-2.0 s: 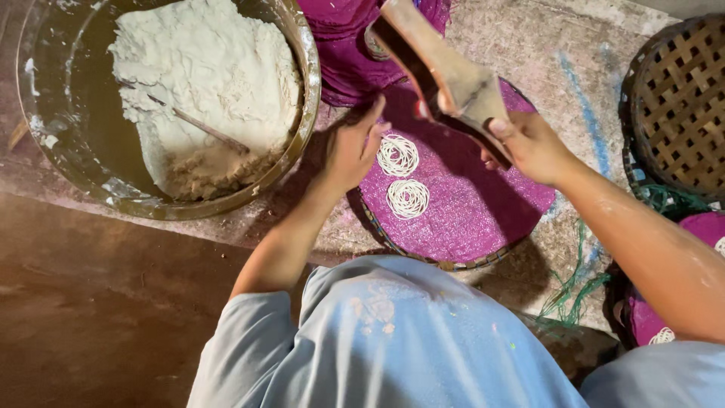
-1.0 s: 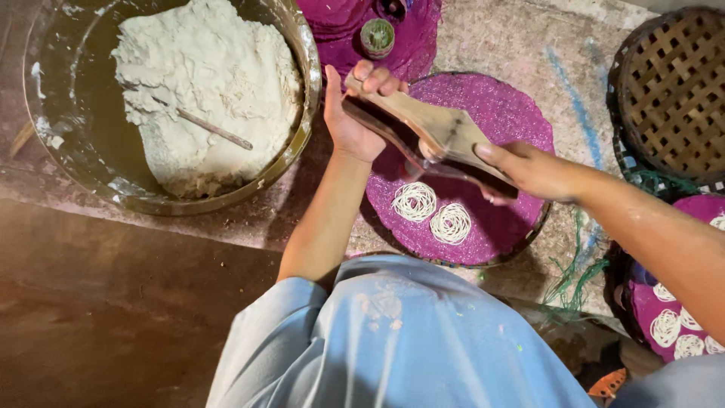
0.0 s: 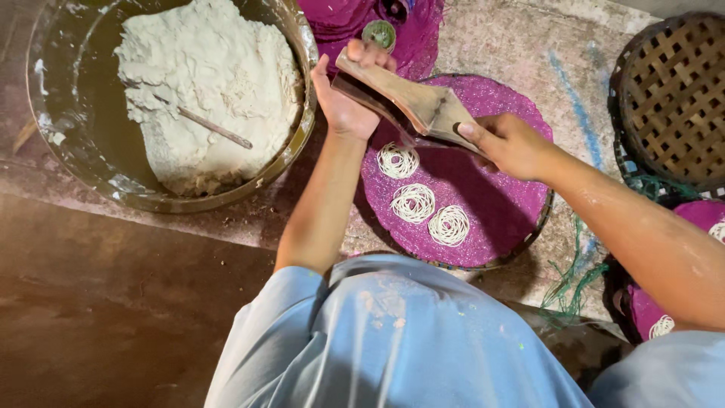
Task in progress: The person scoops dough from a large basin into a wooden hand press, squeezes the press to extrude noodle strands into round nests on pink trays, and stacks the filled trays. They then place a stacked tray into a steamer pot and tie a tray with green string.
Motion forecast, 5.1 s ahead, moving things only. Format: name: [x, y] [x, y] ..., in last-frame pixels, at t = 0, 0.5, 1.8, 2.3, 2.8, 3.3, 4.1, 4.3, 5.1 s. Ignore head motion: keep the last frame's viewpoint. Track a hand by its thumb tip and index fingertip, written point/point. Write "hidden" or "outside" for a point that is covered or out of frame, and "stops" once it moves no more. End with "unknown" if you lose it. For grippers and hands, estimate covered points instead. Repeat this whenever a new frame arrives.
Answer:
wooden hand noodle press: [419, 114] [435, 88] [464, 73] [477, 50] [503, 7] [281, 109] [141, 41] outside outside
wooden dough spatula: [211, 127] [211, 127] [211, 127] [211, 127] [211, 127] [211, 127] [211, 127] [255, 20] [139, 18]
left hand: [328, 54]/[353, 61] [376, 131]/[372, 113] [378, 4]/[407, 22] [422, 46]/[444, 79] [418, 92]/[429, 67] [340, 124]/[345, 113] [100, 94]/[158, 83] [115, 36]/[114, 17] outside
right hand: [464, 127]/[472, 154] [472, 109]/[473, 138] [517, 83]/[526, 113] [518, 71]/[519, 99] [540, 46]/[529, 77] [418, 151]/[423, 34] outside outside outside/[131, 2]

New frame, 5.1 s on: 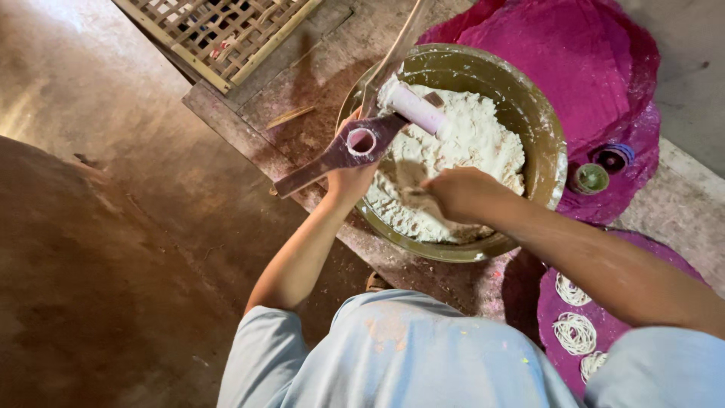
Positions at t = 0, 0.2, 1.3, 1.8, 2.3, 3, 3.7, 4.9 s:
wooden hand noodle press: [369, 127] [369, 98] [401, 86] [405, 94] [387, 73] [374, 20] [466, 89] [712, 389]
wooden dough spatula: [421, 195] [448, 169] [460, 93] [441, 91] [443, 81] [412, 93] hidden [495, 202]
round tray with pink mesh liner: [623, 312] [623, 312] [623, 312] [623, 312] [623, 312] [623, 312] [623, 312] [546, 275]
left hand: [384, 140]/[366, 107] [380, 113]/[370, 92] [396, 106]/[398, 72] [408, 126]/[419, 79] [384, 93]/[393, 51] [369, 40]/[368, 11] [430, 145]/[452, 119] [552, 178]/[569, 179]
right hand: [440, 203]/[437, 202] [491, 178]/[481, 172] [512, 105]/[498, 96] [478, 81]/[475, 77] [494, 94]/[476, 81] [429, 105]/[426, 72] [605, 5]/outside outside/[659, 391]

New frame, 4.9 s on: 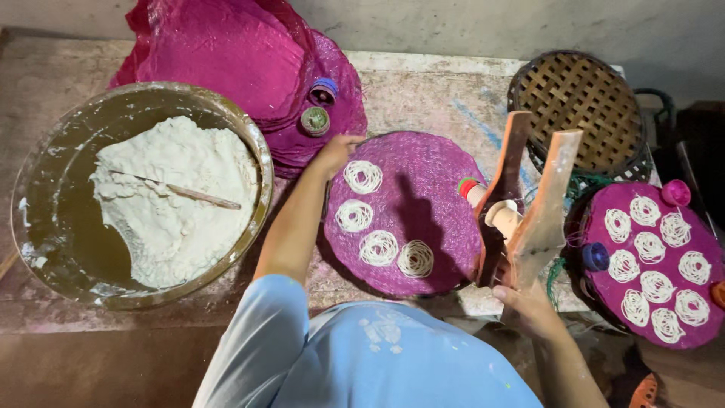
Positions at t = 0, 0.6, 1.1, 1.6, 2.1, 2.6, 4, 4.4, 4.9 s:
wooden hand noodle press: [515, 221] [463, 221] [459, 251] [437, 232] [433, 224] [419, 204] [468, 236] [468, 218] [473, 204]
round tray with pink mesh liner: [408, 213] [437, 237] [448, 248] stops
left hand: [357, 145]/[369, 136] [368, 276]/[339, 245] [373, 201]/[391, 181] [342, 190]/[363, 185] [347, 179]/[360, 177] [367, 206]/[376, 193] [384, 171]/[399, 185] [414, 179]/[428, 191] [415, 228]/[410, 200]
right hand: [500, 292]/[500, 243] [494, 287]/[469, 254] [509, 253]/[486, 288] [477, 241]/[481, 274] [471, 235]/[476, 262] [455, 221]/[452, 236] [502, 250]/[509, 281] [503, 238]/[504, 259] [508, 228]/[505, 246]

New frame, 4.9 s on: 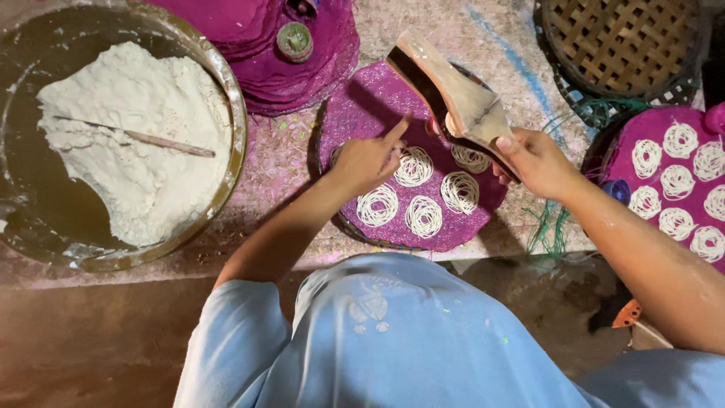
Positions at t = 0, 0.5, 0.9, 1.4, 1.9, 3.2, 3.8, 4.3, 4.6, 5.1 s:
wooden hand noodle press: [462, 113] [384, 90] [381, 77] [382, 65] [384, 53] [412, 59] [425, 37] [405, 3] [297, 209] [107, 223]
left hand: [397, 144]/[393, 112] [262, 26]/[298, 45] [271, 25]/[303, 44] [276, 12]/[305, 23] [337, 70]/[358, 89] outside/[344, 15] [380, 37]/[405, 58] [380, 51]/[387, 2] [312, 210]/[321, 185] outside/[40, 266]
right hand: [500, 139]/[496, 161] [426, 99]/[433, 128] [422, 81]/[436, 101] [425, 69]/[429, 79] [422, 68]/[422, 81] [450, 62]/[457, 90] [468, 50]/[467, 72] [444, 58]/[457, 40] [372, 195]/[351, 121] [291, 193]/[283, 174]

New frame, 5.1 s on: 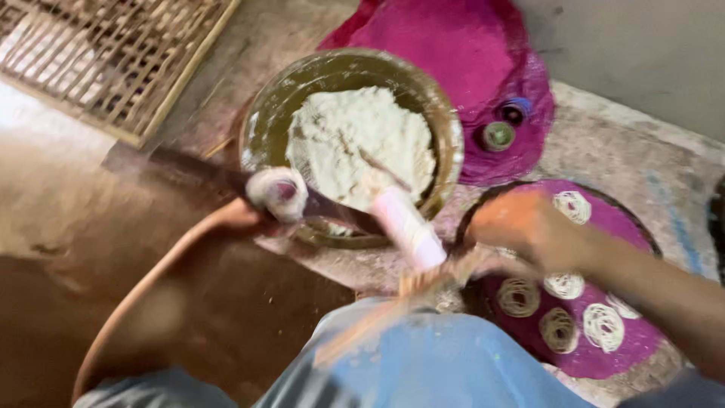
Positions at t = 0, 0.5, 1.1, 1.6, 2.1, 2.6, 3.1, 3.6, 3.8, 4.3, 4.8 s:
wooden hand noodle press: [357, 227] [316, 158] [309, 141] [312, 136] [248, 135] [264, 134] [320, 148] [285, 102] [290, 100] [314, 129] [301, 132]
wooden dough spatula: [385, 170] [388, 156] [407, 171] [383, 163] [329, 160] [361, 177] [355, 141] [341, 161] [361, 128] [350, 125] [334, 125]
left hand: [285, 244]/[319, 238] [322, 195]/[327, 181] [331, 181]/[334, 167] [333, 169]/[339, 153] [267, 141]/[231, 113] [280, 144]/[267, 124] [332, 169]/[324, 132] [296, 120]/[280, 92] [305, 124]/[288, 91] [324, 152]/[311, 104] [308, 157]/[305, 107]
right hand: [480, 269]/[477, 250] [378, 154]/[391, 139] [411, 168]/[408, 165] [379, 157]/[371, 142] [341, 159]/[334, 157] [379, 182]/[374, 178] [345, 157]/[342, 151] [358, 175]/[348, 150] [374, 150]/[372, 136] [357, 133]/[360, 134] [343, 137]/[342, 132]

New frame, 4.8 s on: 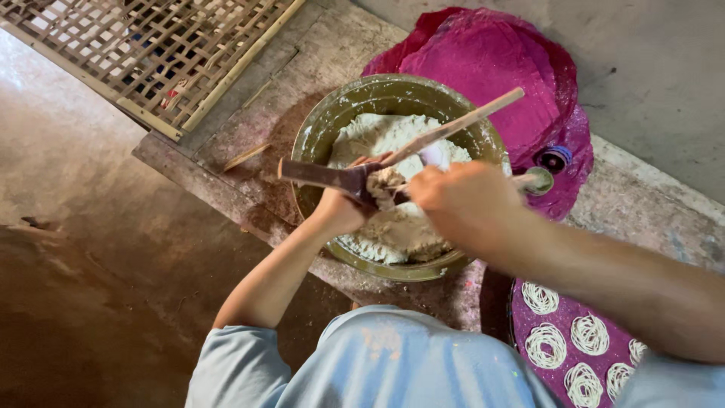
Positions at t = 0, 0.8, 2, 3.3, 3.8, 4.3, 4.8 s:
wooden hand noodle press: [379, 179] [338, 150] [447, 194] [664, 374] [646, 322] [642, 316] [651, 308]
wooden dough spatula: [425, 186] [430, 166] hidden [360, 221] stops
left hand: [381, 202]/[389, 159] [356, 164]/[349, 136] [409, 230]/[419, 205] [620, 272]/[677, 257] [597, 217]/[624, 224] [606, 218]/[624, 223] [591, 210]/[630, 228]
right hand: [435, 200]/[435, 196] [456, 191]/[441, 174] [544, 165]/[489, 112] outside [682, 374]/[630, 390] [680, 366]/[638, 393] [698, 362]/[659, 378]

